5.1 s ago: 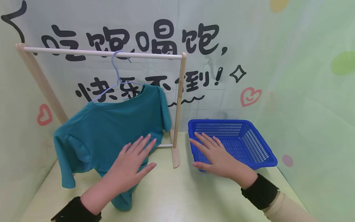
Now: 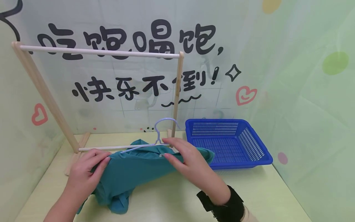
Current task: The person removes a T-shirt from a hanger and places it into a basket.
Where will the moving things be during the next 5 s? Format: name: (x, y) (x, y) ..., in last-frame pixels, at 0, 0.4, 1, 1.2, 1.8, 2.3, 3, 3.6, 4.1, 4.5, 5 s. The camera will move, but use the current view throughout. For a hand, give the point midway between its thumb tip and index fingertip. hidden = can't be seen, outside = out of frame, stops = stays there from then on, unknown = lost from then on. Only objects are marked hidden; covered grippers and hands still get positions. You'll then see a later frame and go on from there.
teal T-shirt: (139, 171) (143, 173) (143, 176) (143, 176) (141, 174) (141, 170) (143, 171) (145, 174) (148, 184) (153, 183) (153, 183)
light purple wire hanger: (157, 149) (162, 154) (165, 160) (168, 160) (177, 159) (183, 157) (185, 151) (182, 157) (173, 167) (170, 173) (170, 172)
left hand: (111, 156) (117, 159) (120, 162) (120, 162) (114, 159) (107, 155) (104, 155) (114, 161) (117, 154) (137, 168) (137, 171)
right hand: (161, 146) (161, 150) (163, 156) (165, 156) (176, 155) (185, 152) (195, 146) (187, 150) (177, 158) (171, 164) (171, 164)

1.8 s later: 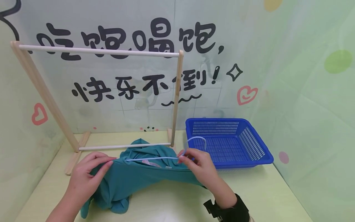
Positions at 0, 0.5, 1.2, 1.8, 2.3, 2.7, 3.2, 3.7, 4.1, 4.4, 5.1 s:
teal T-shirt: (141, 175) (141, 171) (143, 172) (146, 175) (149, 185) (153, 184) stops
light purple wire hanger: (177, 160) (183, 158) (185, 152) (182, 158) (173, 168) (170, 174) (170, 173) (165, 164) (163, 163) (158, 161) (143, 159)
left hand: (114, 160) (107, 156) (104, 157) (114, 162) (116, 155) (137, 169) (137, 172) (128, 168) (125, 166) (120, 164) (104, 162)
right hand: (176, 156) (186, 153) (195, 147) (187, 151) (178, 159) (171, 165) (171, 165) (183, 157) (184, 157) (186, 156) (191, 156)

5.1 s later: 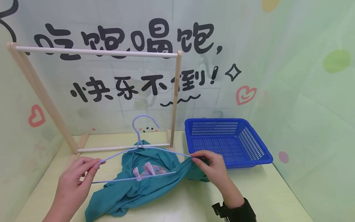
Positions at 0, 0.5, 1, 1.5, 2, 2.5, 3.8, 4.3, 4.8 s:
light purple wire hanger: (141, 159) (135, 157) (129, 149) (126, 146) (119, 140) (108, 129) (117, 122) (123, 94) (135, 89)
left hand: (102, 162) (96, 162) (93, 159) (91, 157) (84, 155) (71, 146) (82, 139) (89, 108) (105, 97)
right hand: (190, 156) (193, 155) (194, 155) (191, 158) (186, 157) (179, 140) (173, 103) stops

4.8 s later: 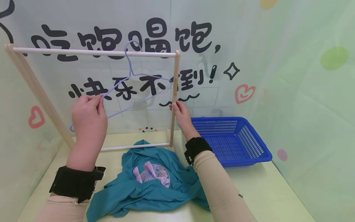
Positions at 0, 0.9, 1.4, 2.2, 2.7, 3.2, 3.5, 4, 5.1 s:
teal T-shirt: (151, 184) (151, 184) (151, 184) (151, 184) (153, 184) (153, 183) (154, 182) (157, 180) (163, 181)
light purple wire hanger: (133, 89) (137, 96) (140, 94) stops
left hand: (103, 97) (107, 100) (117, 107) (131, 170) (124, 182) (127, 179) (132, 177) (153, 180) (163, 178)
right hand: (171, 102) (170, 103) (170, 103) (173, 157) (189, 179) (184, 175) (177, 172) (163, 170) (165, 168)

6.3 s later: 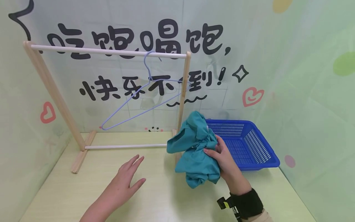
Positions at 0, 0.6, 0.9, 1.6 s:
teal T-shirt: (196, 149) (219, 136) (227, 133) (230, 139)
right hand: (203, 141) (226, 126) (232, 129) (233, 136)

